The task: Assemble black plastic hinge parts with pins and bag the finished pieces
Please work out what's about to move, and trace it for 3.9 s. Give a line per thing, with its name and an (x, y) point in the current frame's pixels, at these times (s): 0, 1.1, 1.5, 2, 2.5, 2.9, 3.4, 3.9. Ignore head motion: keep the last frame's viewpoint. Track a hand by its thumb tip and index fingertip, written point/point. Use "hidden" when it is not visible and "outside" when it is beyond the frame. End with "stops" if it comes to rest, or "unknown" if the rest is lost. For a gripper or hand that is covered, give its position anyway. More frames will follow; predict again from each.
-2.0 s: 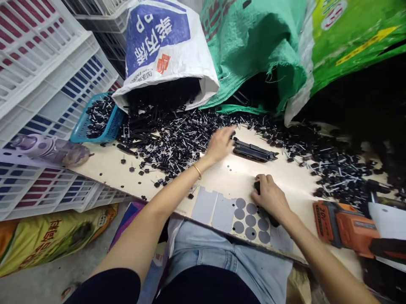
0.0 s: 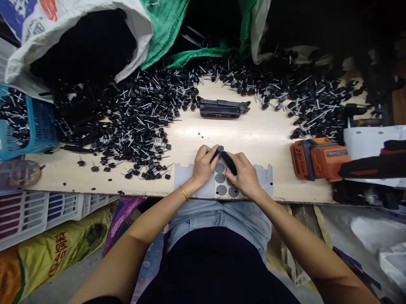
black plastic hinge base: (229, 163) (232, 167) (231, 169) (233, 173) (233, 170) (228, 173) (221, 165) (225, 176)
short black ball-end arm: (216, 154) (222, 159) (216, 162) (211, 161) (212, 160) (215, 177) (219, 201) (221, 221)
long black forked arm: hidden hidden hidden hidden hidden (261, 137) (269, 146) (258, 154)
left hand: (219, 152)/(221, 143) (224, 157)/(230, 152) (220, 160)/(224, 155) (214, 159)/(217, 152) (213, 159)/(215, 153) (218, 174)/(224, 160) (225, 171)/(223, 168) (232, 183)/(229, 185)

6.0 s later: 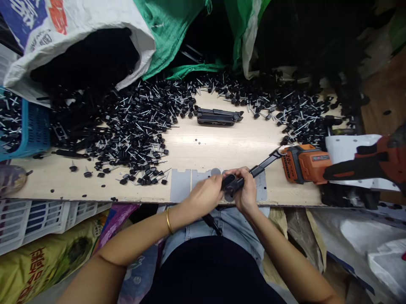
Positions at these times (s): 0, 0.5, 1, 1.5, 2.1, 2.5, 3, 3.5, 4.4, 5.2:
black plastic hinge base: (227, 182) (222, 170) (226, 166) (221, 163) (221, 163) (222, 161) (223, 159) (222, 158) (234, 162) (222, 192)
short black ball-end arm: (213, 224) (193, 187) (197, 178) (202, 173) (202, 172) (201, 170) (201, 168) (202, 168) hidden (230, 219)
long black forked arm: (258, 170) (252, 169) (253, 172) (253, 172) (253, 174) (255, 173) (257, 175) (256, 176) (250, 180) (265, 160)
black-headed metal pin: hidden hidden hidden (257, 120) (240, 163) hidden hidden hidden hidden hidden
black-headed metal pin: hidden hidden hidden hidden (174, 128) (195, 151) (200, 153) hidden hidden hidden
left hand: (218, 190)/(221, 183) (216, 175)/(223, 163) (224, 177)/(231, 161) (173, 118)/(179, 119) (176, 129)/(179, 125) (198, 152)/(197, 149) (201, 156)/(204, 154) (199, 167)/(194, 148) (212, 162)/(217, 153) (226, 185)/(236, 185)
right hand: (241, 170)/(239, 180) (227, 174)/(224, 162) (260, 128)/(259, 121) (257, 124)/(255, 122) (245, 166)/(238, 170) (234, 164)/(237, 166) (237, 175)/(238, 157) (212, 164)/(198, 149) (223, 190)/(212, 182) (248, 157)/(238, 172)

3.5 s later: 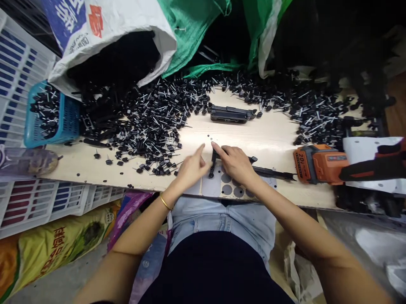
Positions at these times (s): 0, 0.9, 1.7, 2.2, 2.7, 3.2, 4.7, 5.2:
black plastic hinge base: (233, 155) (245, 160) (232, 187) (226, 192) (224, 191) (241, 173) (228, 211) (219, 217)
short black ball-end arm: (213, 164) hidden (239, 214) (227, 222) (223, 218) (234, 206) hidden hidden
long black forked arm: (268, 172) (263, 175) (281, 154) (280, 165) (282, 166) (298, 161) (267, 167) (260, 177)
left hand: (212, 161)/(207, 142) (225, 156)/(230, 148) (240, 176)/(248, 180) (237, 176)/(245, 190) (240, 178)/(246, 176) (248, 216)/(247, 166) (249, 198)/(245, 193) (245, 217)/(237, 210)
right hand: (224, 159)/(212, 143) (234, 184)/(224, 175) (263, 151)/(251, 166) (259, 165)/(246, 178) (257, 167)/(245, 178) (282, 151)/(265, 162) (265, 159)/(256, 155) (251, 170)/(243, 176)

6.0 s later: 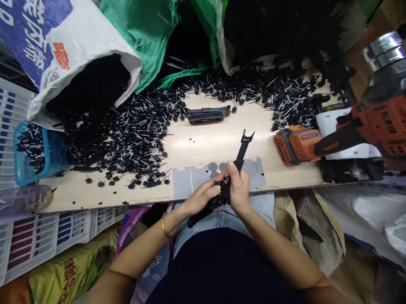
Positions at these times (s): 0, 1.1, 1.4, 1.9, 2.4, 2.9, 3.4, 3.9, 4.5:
black plastic hinge base: (206, 209) (217, 182) (207, 167) (201, 173) (201, 175) (197, 188) (192, 218) (208, 219) (210, 206)
long black forked arm: (239, 163) (248, 151) (229, 148) (229, 166) (229, 172) (227, 190) (231, 180) (230, 168) (232, 162)
left hand: (222, 188)/(228, 185) (226, 198)/(226, 173) (213, 175)/(209, 157) (215, 184)/(203, 183) (213, 187)/(201, 182) (208, 198)/(197, 190) (213, 214)/(215, 204) (221, 200)/(226, 196) (226, 200)/(226, 184)
right hand: (229, 160)/(224, 177) (235, 148)/(228, 165) (236, 146)/(236, 145) (228, 167)/(231, 164) (228, 175)/(232, 171) (226, 188)/(229, 184) (228, 175)/(227, 176) (224, 158)/(222, 167) (220, 163)/(224, 176)

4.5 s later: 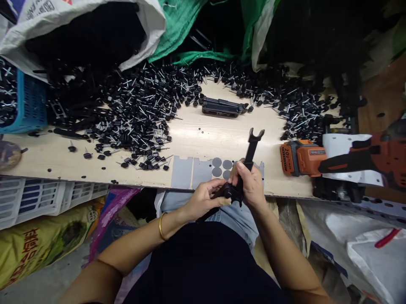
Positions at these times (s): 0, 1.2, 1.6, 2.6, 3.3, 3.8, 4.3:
black plastic hinge base: (214, 203) (222, 214) (236, 236) (226, 215) (208, 168) (207, 199) (228, 156)
long black forked arm: (248, 164) (254, 178) (278, 213) (269, 184) (236, 166) (233, 200) (243, 154)
left hand: (234, 199)/(233, 184) (239, 222)/(232, 202) (244, 244)/(237, 225) (240, 223)/(237, 210) (210, 178)/(216, 161) (229, 212)/(227, 186) (243, 156)/(240, 131)
right hand: (237, 162)/(235, 175) (247, 189)/(244, 193) (249, 225)/(254, 228) (254, 188)/(248, 201) (248, 177)/(256, 164) (228, 213)/(232, 218) (251, 128)/(246, 126)

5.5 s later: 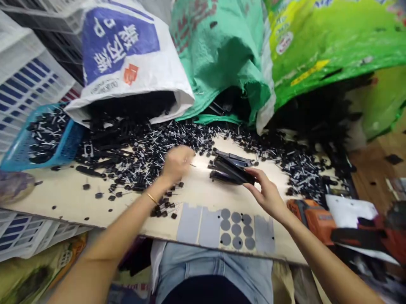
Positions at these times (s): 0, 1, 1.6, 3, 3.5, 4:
short black ball-end arm: hidden hidden (207, 229) (225, 214) stops
left hand: (191, 152)/(194, 154) (146, 122)/(153, 120) (202, 218)/(208, 216) (228, 217)/(226, 211) (227, 215)/(226, 206) (226, 217)/(225, 206)
right hand: (245, 183)/(245, 170) (236, 223)/(248, 225) (236, 227)/(235, 213) (235, 224)/(236, 206) (234, 223)/(234, 206) (232, 224)/(232, 206)

